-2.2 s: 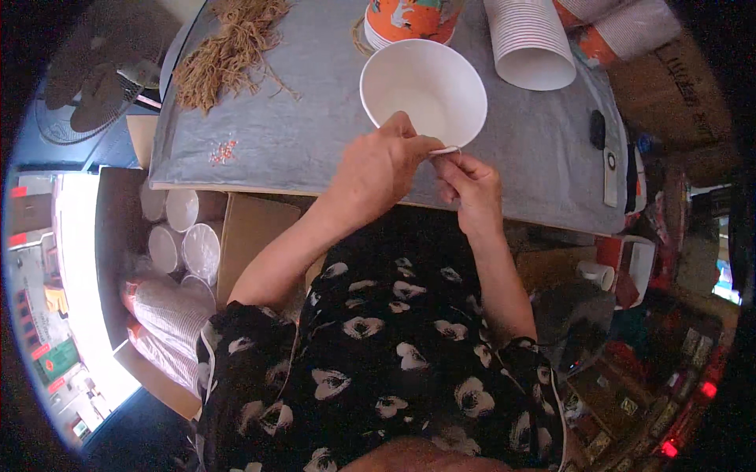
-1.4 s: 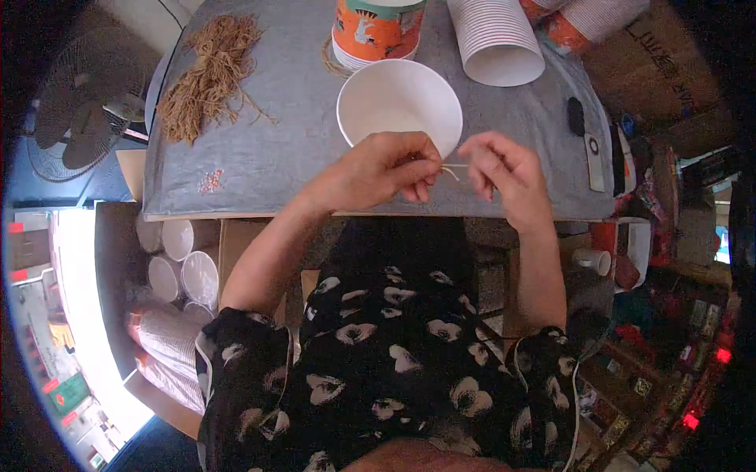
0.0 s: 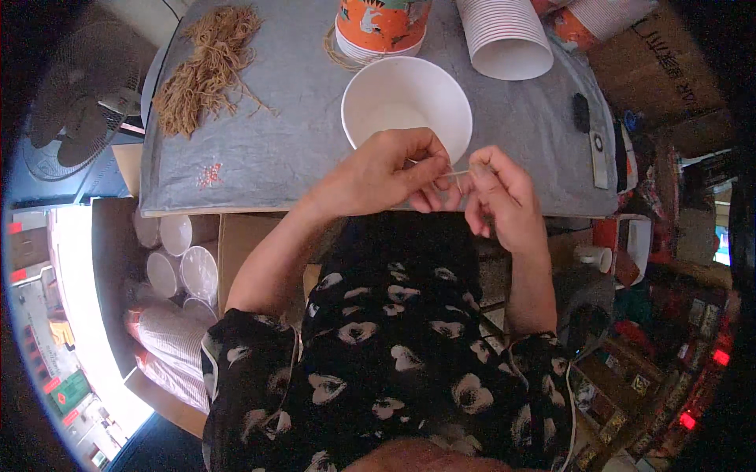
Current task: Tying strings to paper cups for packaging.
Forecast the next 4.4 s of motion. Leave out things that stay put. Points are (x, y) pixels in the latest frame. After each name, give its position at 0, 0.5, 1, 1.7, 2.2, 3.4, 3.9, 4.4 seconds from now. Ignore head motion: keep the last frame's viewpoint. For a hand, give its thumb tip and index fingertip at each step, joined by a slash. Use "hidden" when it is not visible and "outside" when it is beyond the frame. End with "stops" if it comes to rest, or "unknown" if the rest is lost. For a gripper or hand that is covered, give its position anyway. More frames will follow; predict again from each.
piece of twine: (456, 172) (465, 176) (456, 173) (446, 164) (445, 157) (445, 166) stops
left hand: (444, 163)/(445, 171) (450, 172)/(455, 179) (441, 175)/(444, 166) (430, 169)/(429, 163) (431, 162)/(432, 159) (436, 175)/(438, 169) stops
right hand: (478, 162)/(470, 174) (485, 167)/(482, 176) (465, 156)/(459, 162) (464, 155)/(456, 160) (441, 178)/(449, 164) (453, 166)/(449, 170) (449, 171)/(444, 165) (446, 176)/(446, 173)

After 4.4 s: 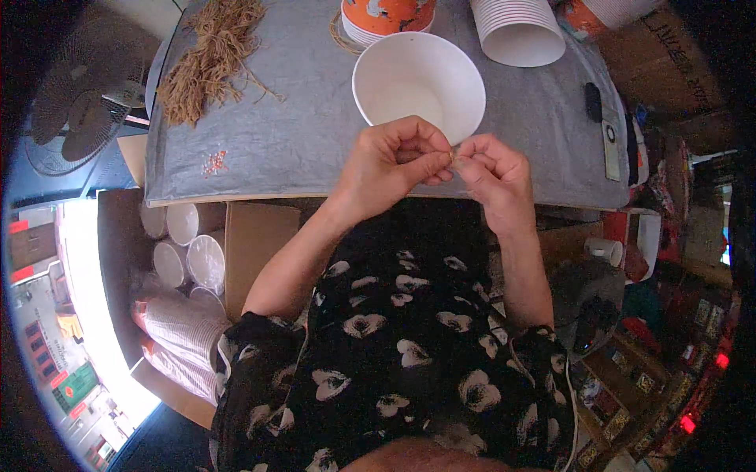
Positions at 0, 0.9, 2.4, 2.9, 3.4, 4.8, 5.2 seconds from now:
orange printed paper cup: (418, 88) (418, 88) (420, 86) (421, 84) (421, 86) (404, 78) (409, 81)
piece of twine: (454, 153) (453, 151) (458, 149) (462, 142) (477, 167) (473, 158) (459, 157)
left hand: (445, 157)/(445, 152) (445, 156)/(442, 151) (446, 155)/(450, 146) (457, 161)/(459, 143) (445, 167)/(448, 154) (381, 172)/(378, 171) (363, 172)/(359, 170)
right hand: (458, 161)/(457, 158) (461, 152)/(456, 149) (472, 143)/(463, 146) (483, 134)/(474, 137) (498, 173)/(496, 179) (526, 142)/(516, 140) (520, 139)/(510, 137)

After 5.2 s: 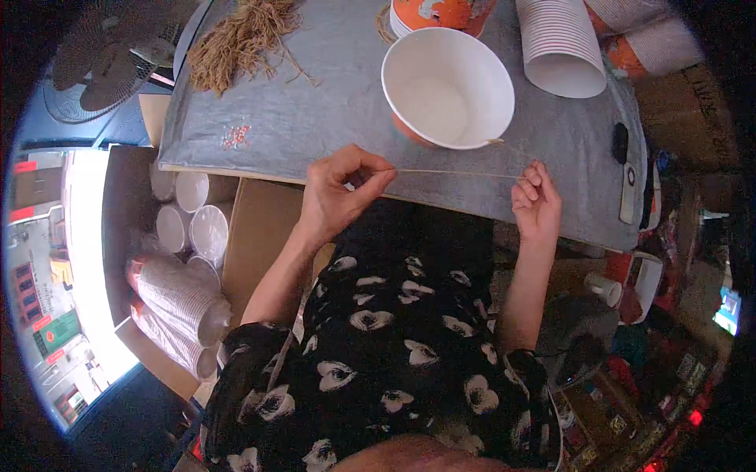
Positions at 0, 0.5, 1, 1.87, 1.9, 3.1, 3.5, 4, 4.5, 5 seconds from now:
orange printed paper cup: (446, 88) (448, 90) (448, 90) (455, 101) (454, 105) (433, 137) (434, 117) (418, 95) (417, 95) (438, 100)
piece of twine: (484, 175) (443, 197) (451, 204) (448, 113) (441, 119) (424, 128) (422, 116) (393, 95) (395, 96) (413, 104)
left hand: (387, 173)/(384, 169) (432, 211)/(433, 203) (435, 209)/(432, 200) (391, 135)/(402, 117) (393, 141)/(405, 127) (369, 199)/(383, 185) (394, 182)/(411, 171) (406, 162)/(421, 152) (407, 163)/(419, 152) (427, 160)/(427, 155)
right hand: (545, 167)/(537, 163) (454, 195)/(442, 184) (457, 203)/(454, 204) (448, 117)/(452, 124) (446, 119)/(451, 126) (420, 190)/(428, 187) (430, 168)/(427, 165) (452, 179)/(444, 170) (433, 171)/(421, 166) (456, 165)/(464, 158)

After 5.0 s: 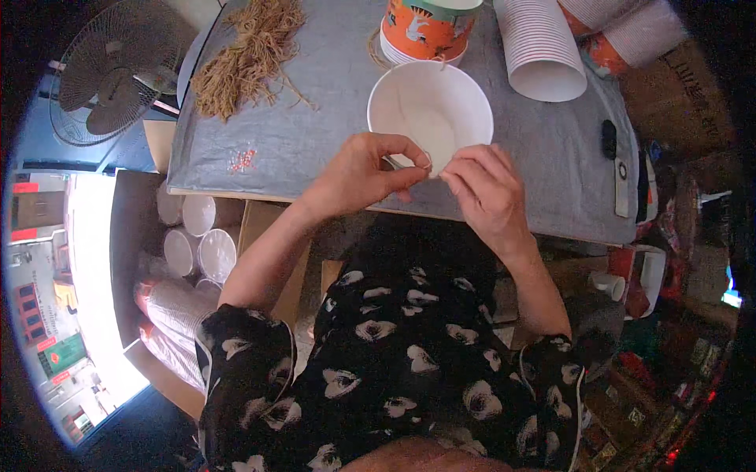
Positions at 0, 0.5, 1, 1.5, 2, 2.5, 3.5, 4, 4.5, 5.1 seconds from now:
piece of twine: (408, 123) (433, 128) (450, 129) (448, 136) (445, 136) (442, 132) (422, 132) (433, 143) (439, 144) (441, 150)
left hand: (423, 174)/(423, 169) (432, 134)/(445, 140) (431, 144)/(448, 159) (428, 144)/(434, 146) (425, 148)/(424, 144) (429, 143)/(426, 135) (415, 133)/(413, 129) (423, 148)/(423, 141) (428, 151)/(429, 144) (432, 158)/(434, 152)
right hand: (450, 176)/(457, 169) (452, 174)/(460, 165) (460, 137)/(461, 138) (464, 129)/(465, 133) (457, 117)/(451, 121) (445, 123)/(444, 129) (453, 145)/(452, 134) (438, 156)/(444, 146) (444, 148)/(443, 150) (449, 145)/(441, 146)

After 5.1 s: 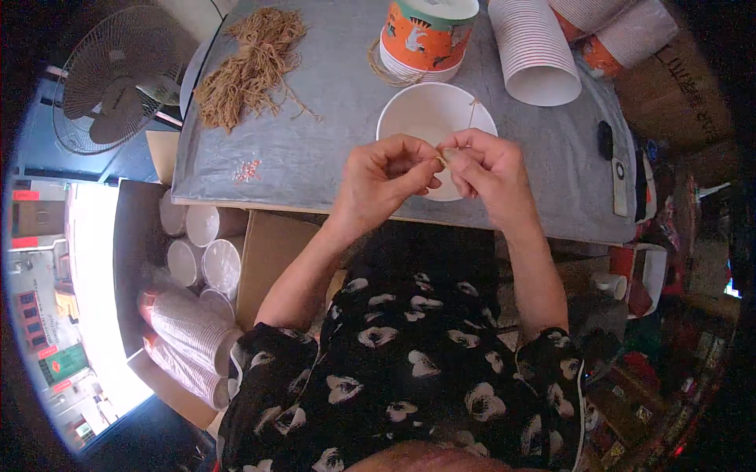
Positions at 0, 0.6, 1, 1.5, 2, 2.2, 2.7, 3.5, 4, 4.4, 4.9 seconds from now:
orange printed paper cup: (436, 137) (438, 137) (439, 139) (440, 140) (438, 140) (438, 140) (444, 143) (455, 167) (456, 147) (449, 108) (505, 82)
piece of twine: (443, 157) (440, 165) (445, 161) (441, 156) (447, 152) (447, 152) (449, 154) (458, 165) (479, 141) (427, 44) (401, 81)
left hand: (434, 164)/(436, 159) (432, 166)/(430, 159) (433, 164)/(431, 157) (433, 163)/(431, 157) (434, 157)/(441, 167) (433, 157)/(443, 170) (436, 163)/(450, 168) (431, 173)/(429, 173) (421, 190)/(422, 181) (418, 154)/(423, 150) (440, 133)/(449, 129)
right hand: (450, 151)/(442, 153) (445, 167)/(445, 163) (453, 163)/(453, 163) (450, 156)/(445, 158) (455, 149)/(452, 150) (456, 148)/(452, 151) (464, 137)/(458, 142) (478, 161)/(475, 159) (543, 79)/(531, 74) (475, 35)/outside (584, 162)/(582, 106)

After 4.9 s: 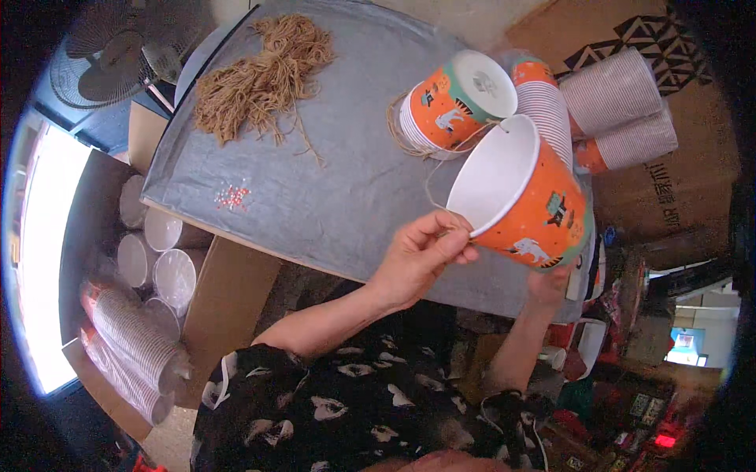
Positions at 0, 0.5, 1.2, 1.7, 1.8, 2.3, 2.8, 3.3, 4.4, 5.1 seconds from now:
orange printed paper cup: (520, 192) (579, 111) (484, 97) (456, 113) (452, 114) (448, 121) (447, 123) (444, 123) (448, 121) (447, 128)
piece of twine: (435, 169) (479, 122) (422, 109) (422, 132) (420, 133) (418, 141) (418, 143) (414, 143) (414, 140) hidden
left hand: (457, 232)/(465, 230) (412, 53)/(432, 44) (408, 76)/(416, 77) (406, 91)/(403, 93) (404, 90)/(401, 93) (404, 96)/(398, 96) (404, 94)/(404, 93) (392, 98)/(391, 98) (432, 154)/(401, 94) (423, 142)/(411, 93)
right hand: (563, 272)/(570, 217) (634, 152)/(627, 111) (524, 51)/(538, 19) (479, 78)/(499, 44) (477, 76)/(498, 41) (464, 85)/(487, 44) (460, 92)/(475, 58) (459, 93)/(485, 53) (448, 91)/(477, 46) (450, 90)/(481, 50)

